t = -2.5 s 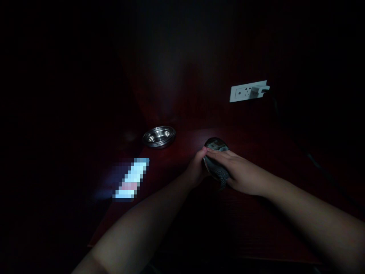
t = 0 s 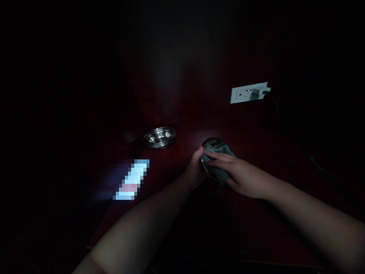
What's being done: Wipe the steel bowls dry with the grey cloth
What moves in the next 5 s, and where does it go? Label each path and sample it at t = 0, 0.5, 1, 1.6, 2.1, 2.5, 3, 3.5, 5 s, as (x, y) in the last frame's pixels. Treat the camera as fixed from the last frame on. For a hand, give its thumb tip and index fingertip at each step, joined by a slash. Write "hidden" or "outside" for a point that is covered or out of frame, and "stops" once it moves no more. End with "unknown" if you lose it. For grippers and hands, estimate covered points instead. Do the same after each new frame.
grey cloth: (218, 165) (218, 166) (219, 168) (219, 168) (222, 170) (225, 175) (225, 171) (230, 176) (223, 176)
left hand: (202, 147)/(223, 153) (202, 147)/(222, 152) (203, 147)/(221, 151) (202, 147)/(221, 151) (201, 146)/(219, 151) (203, 147)/(220, 151) (202, 147)/(220, 152) (196, 144)/(212, 146) (201, 146)/(215, 150)
right hand: (228, 177)/(204, 163) (227, 176)/(204, 162) (226, 177)/(205, 161) (228, 174)/(212, 169) (229, 172)/(211, 167) (225, 177)/(207, 172) (230, 174)/(215, 174) (231, 178)/(222, 179) (224, 180)/(211, 176)

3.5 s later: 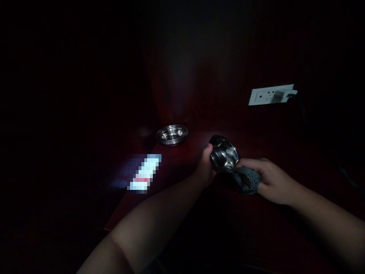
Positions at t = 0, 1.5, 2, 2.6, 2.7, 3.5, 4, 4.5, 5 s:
steel bowl: (224, 153) (227, 155) (223, 153) (222, 153) (222, 153) (222, 154) (225, 154) (231, 160) (233, 158)
grey cloth: (246, 180) (236, 179) (237, 179) (235, 177) (235, 177) (236, 173) (237, 176) (268, 142) (291, 131)
left hand: (210, 144)/(226, 147) (215, 146)/(230, 152) (209, 143)/(229, 148) (207, 143)/(228, 148) (207, 143)/(228, 148) (207, 143)/(227, 146) (210, 143)/(231, 149) (219, 152)/(227, 145) (236, 174)/(232, 145)
right hand: (247, 182)/(237, 181) (238, 183)/(223, 177) (232, 198)/(216, 164) (231, 190)/(217, 165) (230, 185)/(216, 166) (230, 180)/(217, 172) (231, 177)/(219, 174) (282, 130)/(276, 130) (301, 132)/(289, 127)

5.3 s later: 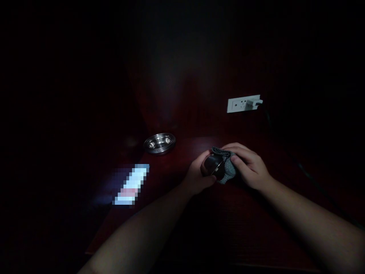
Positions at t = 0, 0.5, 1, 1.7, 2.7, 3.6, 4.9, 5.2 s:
steel bowl: (213, 165) (215, 166) (217, 162) (220, 161) (218, 161) (209, 153) (222, 158) (221, 159)
grey cloth: (226, 165) (232, 156) (234, 160) (243, 156) (236, 158) (226, 152) (243, 149) (236, 154)
left hand: (221, 180)/(219, 152) (221, 187)/(220, 151) (210, 168)/(215, 154) (213, 165)/(214, 151) (209, 167)/(213, 155) (204, 158)/(202, 147) (217, 173)/(212, 149) (219, 174)/(214, 150)
right hand: (230, 158)/(221, 155) (231, 161)/(234, 159) (234, 160)/(242, 164) (235, 156)/(244, 163) (233, 158)/(245, 162) (230, 154)/(231, 152) (237, 155)/(239, 154) (236, 154)/(240, 156)

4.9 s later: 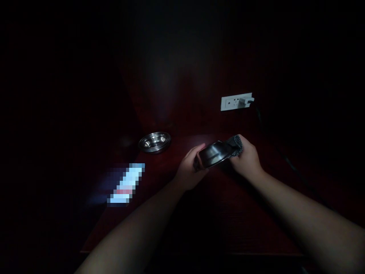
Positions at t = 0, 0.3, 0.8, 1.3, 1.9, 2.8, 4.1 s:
steel bowl: (215, 155) (214, 155) (215, 155) (216, 157) (216, 156) (211, 157) (198, 151)
grey cloth: (235, 145) (229, 150) (232, 151) (237, 152) (235, 150) (227, 154) (212, 150)
left hand: (211, 169)/(206, 146) (213, 169)/(208, 147) (205, 164)/(206, 146) (209, 164)/(209, 148) (210, 165)/(209, 147) (219, 174)/(206, 146) (201, 160)/(195, 144)
right hand: (230, 151)/(231, 150) (229, 150)/(232, 152) (226, 153)/(232, 154) (224, 152)/(233, 154) (223, 151)/(232, 154) (224, 152)/(229, 154) (215, 160)/(211, 150)

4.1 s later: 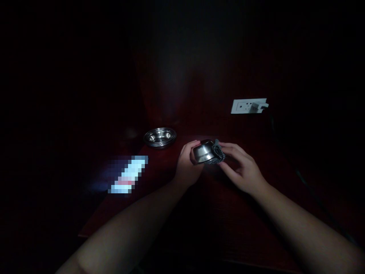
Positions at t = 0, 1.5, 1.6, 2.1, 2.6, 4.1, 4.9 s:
steel bowl: (204, 152) (215, 158) (216, 158) (218, 159) (216, 161) (218, 159) (218, 159)
grey cloth: (218, 152) (235, 158) (238, 157) (241, 157) (230, 161) (235, 158) (226, 164)
left hand: (205, 161)/(201, 144) (214, 165)/(210, 149) (215, 166)/(211, 149) (217, 172)/(212, 149) (217, 173)/(212, 150) (211, 166)/(213, 152) (213, 171)/(214, 155)
right hand: (220, 164)/(217, 153) (229, 157)/(234, 161) (228, 156)/(236, 161) (229, 157)/(236, 159) (231, 159)/(235, 163) (228, 160)/(238, 160) (222, 159)/(232, 159)

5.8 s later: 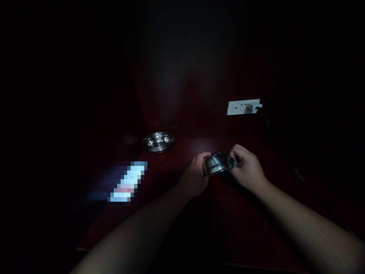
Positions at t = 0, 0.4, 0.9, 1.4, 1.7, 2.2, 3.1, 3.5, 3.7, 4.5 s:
steel bowl: (217, 164) (218, 163) (218, 163) (225, 167) (225, 166) (222, 164) (214, 159) (212, 158) (210, 157) (211, 162)
grey cloth: (231, 163) (232, 162) (236, 160) (245, 159) (245, 158) (240, 158) (228, 160) (224, 160) (222, 161) (222, 164)
left hand: (208, 172)/(211, 156) (207, 168)/(211, 155) (209, 168)/(211, 154) (215, 174)/(217, 155) (217, 175)/(218, 155) (215, 175)/(215, 156) (212, 169)/(210, 154) (213, 167)/(208, 153) (212, 165)/(207, 152) (210, 163)/(210, 156)
right hand: (230, 162)/(236, 165) (230, 162)/(236, 163) (229, 162)/(237, 162) (227, 159)/(243, 161) (228, 160)/(241, 161) (226, 159)/(239, 162) (229, 156)/(233, 159) (227, 158)/(231, 153) (228, 159)/(231, 153) (225, 152)/(232, 158)

